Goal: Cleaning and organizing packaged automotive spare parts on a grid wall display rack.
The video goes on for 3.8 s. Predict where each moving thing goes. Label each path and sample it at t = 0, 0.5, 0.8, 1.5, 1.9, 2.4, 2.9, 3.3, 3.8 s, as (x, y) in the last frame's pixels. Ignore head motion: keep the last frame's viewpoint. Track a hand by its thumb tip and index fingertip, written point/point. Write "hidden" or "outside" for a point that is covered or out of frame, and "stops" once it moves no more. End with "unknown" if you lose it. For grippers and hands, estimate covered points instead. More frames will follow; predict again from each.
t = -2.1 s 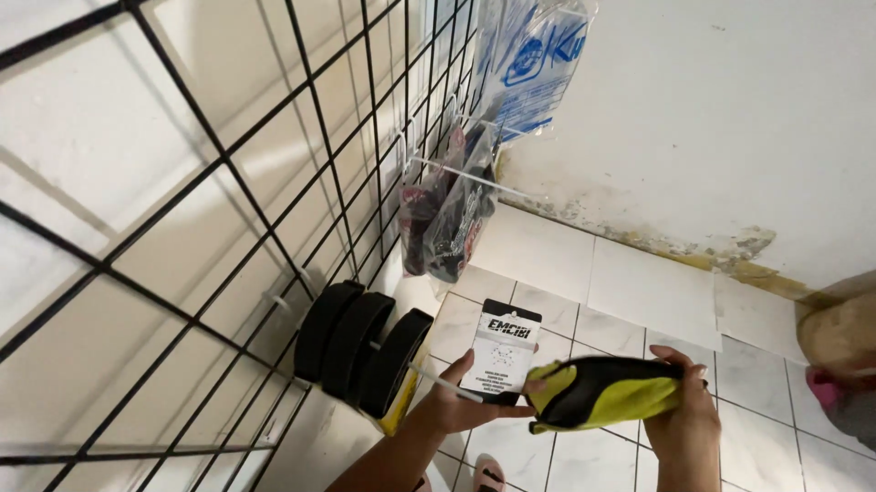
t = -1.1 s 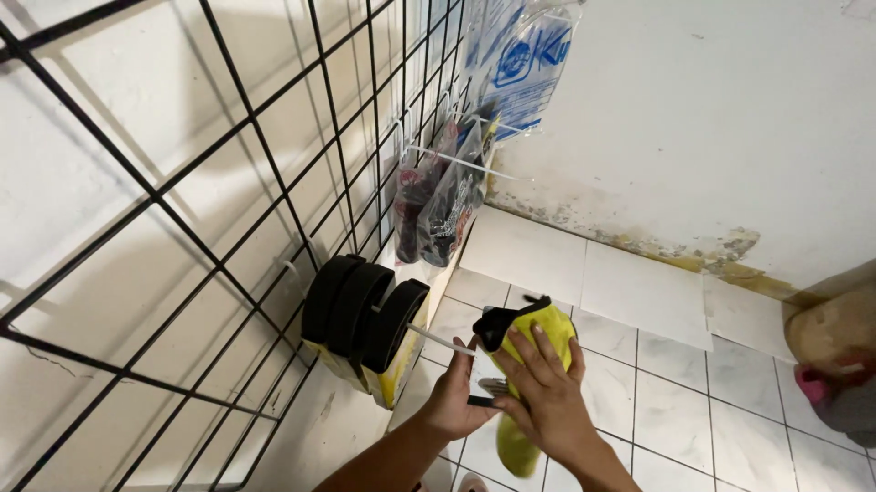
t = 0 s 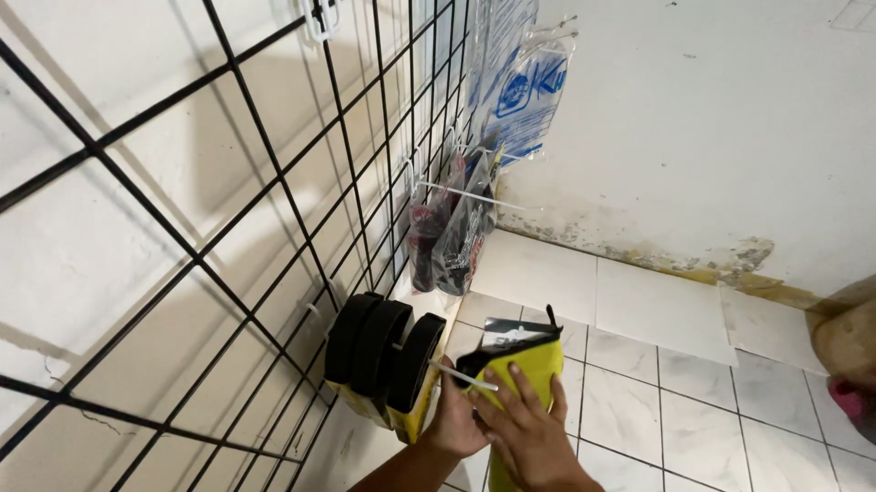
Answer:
EMCIBI brake pad package: (506, 358) (513, 362) (502, 394) (514, 361) (504, 361) (521, 406) (519, 407) (530, 403) (546, 397)
yellow microfiber cloth with black trim: (520, 385) (528, 381) (536, 373) (539, 377) (524, 371) (540, 416) (526, 429) (523, 426) (540, 447)
left hand: (440, 357)/(499, 354) (516, 425)/(470, 357) (469, 374)/(509, 363) (463, 366)/(505, 343) (468, 369)/(495, 350) (519, 416)/(520, 377) (518, 440)/(532, 383) (516, 438)/(531, 374) (529, 435)/(550, 364)
right hand: (488, 435)/(476, 393) (493, 440)/(476, 398) (509, 400)/(503, 359) (507, 425)/(496, 405) (489, 426)/(483, 396) (516, 374)/(509, 352) (509, 379)/(503, 362) (522, 372)/(513, 348) (579, 332)/(545, 350)

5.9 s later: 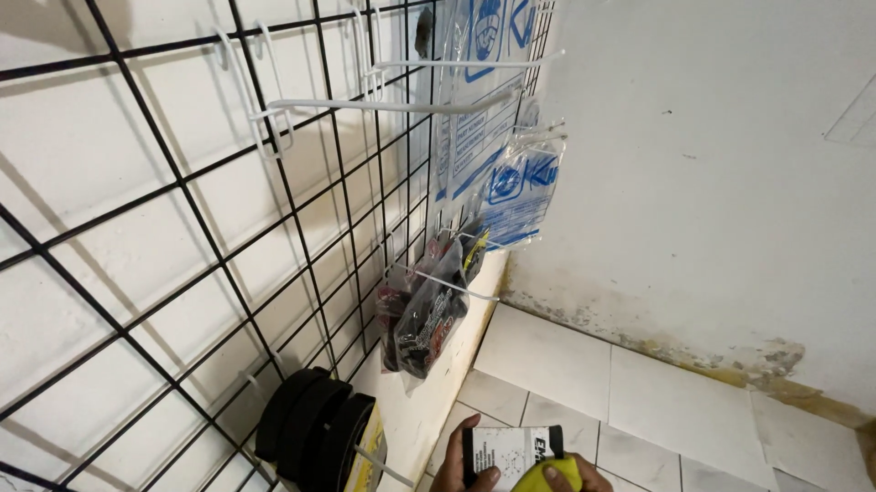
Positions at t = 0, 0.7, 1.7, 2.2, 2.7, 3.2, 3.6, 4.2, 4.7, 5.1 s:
EMCIBI brake pad package: (512, 458) (508, 446) (543, 442) (512, 450) (506, 438) (509, 443) (508, 446) (519, 452) (509, 455) (511, 457)
yellow microfiber cloth with black trim: (547, 478) outside outside outside outside outside outside outside stops
left hand: (493, 470)/(479, 419) (485, 455)/(459, 392) (513, 462)/(489, 401) (500, 462)/(481, 417) (506, 473)/(464, 416) (501, 470)/(472, 418) (502, 472)/(468, 418) (504, 476)/(485, 419) (496, 480)/(480, 423) (497, 484)/(480, 424)
right hand: (550, 469)/(547, 464) (539, 468)/(540, 451) (584, 451)/(567, 450) (556, 482)/(551, 471) (530, 488)/(535, 481) (531, 483)/(548, 449) (530, 477)/(550, 443) (549, 454)/(558, 432) (539, 448)/(552, 413) (545, 443)/(546, 432)

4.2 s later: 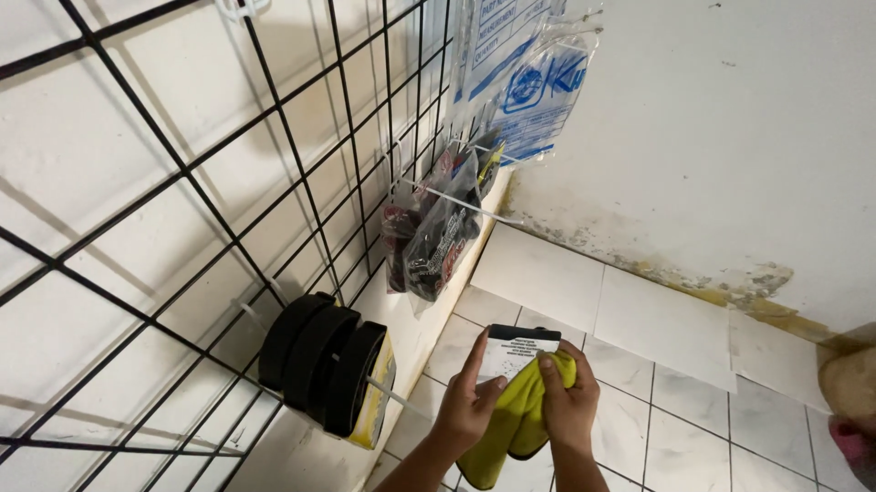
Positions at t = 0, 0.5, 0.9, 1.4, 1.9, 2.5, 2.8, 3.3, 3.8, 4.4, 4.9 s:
yellow microfiber cloth with black trim: (515, 413) (518, 407) (516, 408) (516, 407) (524, 411) (538, 418) (525, 419) (524, 412) (528, 387) (538, 376) (549, 356)
left hand: (502, 382)/(485, 330) (494, 386)/(481, 333) (495, 389)/(481, 335) (493, 392)/(484, 334) (501, 399)/(492, 341) (513, 403)/(500, 346) (507, 392)/(491, 332) (500, 391)/(489, 331) (493, 391)/(492, 332) (486, 360)/(464, 308) (495, 365)/(485, 339)
right hand: (545, 363)/(554, 344) (538, 358)/(553, 326) (542, 353)/(544, 344) (541, 356)/(539, 350) (556, 363)/(552, 348) (563, 368)/(561, 337) (540, 385)/(545, 351) (541, 379)/(546, 351) (540, 365)/(549, 337) (555, 360)/(552, 339) (552, 353)/(552, 337)

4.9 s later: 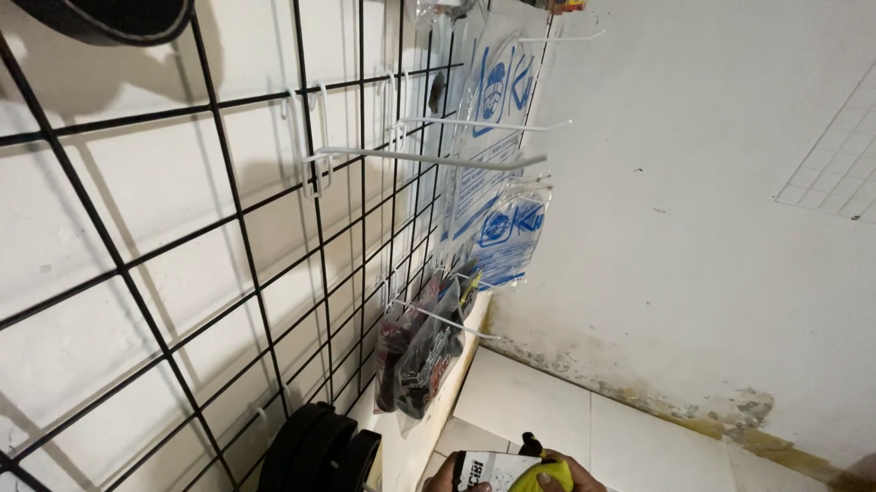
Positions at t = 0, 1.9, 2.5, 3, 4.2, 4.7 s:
EMCIBI brake pad package: (495, 474) (489, 486) (501, 460) (511, 468) (525, 476) (520, 477)
yellow microfiber cloth with black trim: (542, 477) outside outside outside outside outside
left hand: (487, 489)/(475, 458) outside/(474, 456) (492, 472)/(486, 420) (501, 476)/(489, 418) outside/(519, 459) outside/(504, 458)
right hand: (544, 473)/(542, 454) (543, 482)/(535, 477) (530, 463)/(534, 437) (544, 473)/(549, 439) (564, 449)/(558, 437) (539, 463)/(557, 420)

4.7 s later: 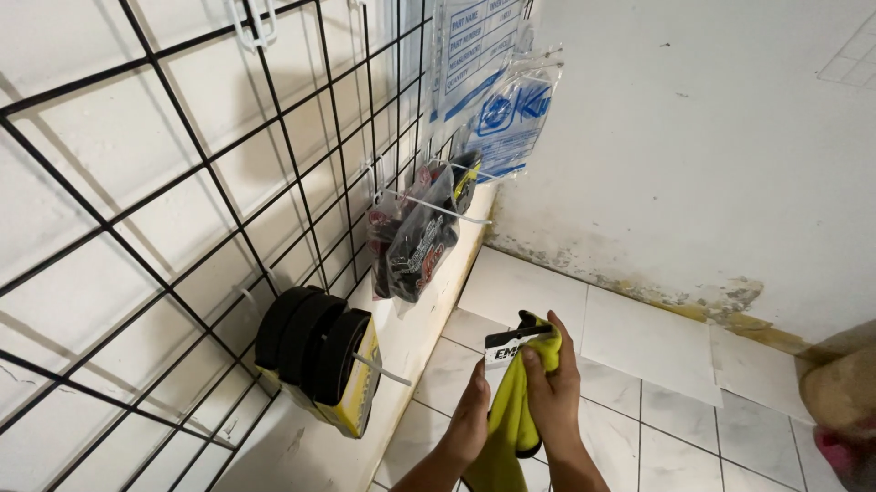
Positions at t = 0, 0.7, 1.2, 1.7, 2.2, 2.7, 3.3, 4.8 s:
yellow microfiber cloth with black trim: (517, 403) (509, 394) (512, 398) (519, 403) (541, 417) (513, 439) (522, 433) (494, 412)
left hand: (480, 380)/(495, 350) (485, 380)/(475, 350) (467, 362)/(490, 329) (495, 376)/(487, 336) (458, 349)/(489, 324) (464, 353)/(495, 333) (468, 358)/(500, 335) (453, 378)/(490, 361)
right hand: (528, 354)/(549, 316) (489, 383)/(549, 323) (501, 383)/(552, 322) (511, 386)/(558, 325) (556, 414)/(575, 380) (537, 439)/(530, 384) (537, 441)/(526, 395) (481, 421)/(481, 376)

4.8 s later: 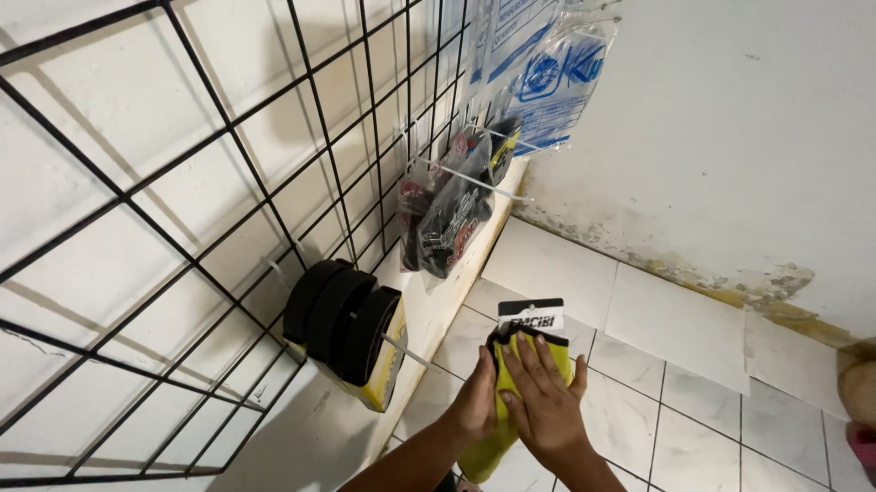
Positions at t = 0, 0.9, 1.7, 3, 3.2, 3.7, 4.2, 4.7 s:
EMCIBI brake pad package: (528, 342) (554, 338) (559, 347) (559, 340) (555, 349) (539, 345) (545, 341) (550, 345)
yellow microfiber cloth with black trim: (520, 385) (567, 386) (609, 399) (538, 364) (551, 371) (541, 360) (539, 354) (537, 368)
left hand: (480, 349)/(518, 334) (554, 352)/(523, 301) (525, 314)/(564, 333) (510, 295)/(566, 305) (503, 300)/(563, 308) (495, 319)/(539, 334) (501, 313)/(549, 330) (503, 319)/(549, 324)
right hand: (506, 393)/(508, 349) (581, 370)/(579, 353) (649, 386)/(668, 351) (531, 389)/(536, 352) (546, 359)/(553, 319) (546, 365)/(551, 324) (535, 357)/(553, 313) (532, 360)/(545, 319)

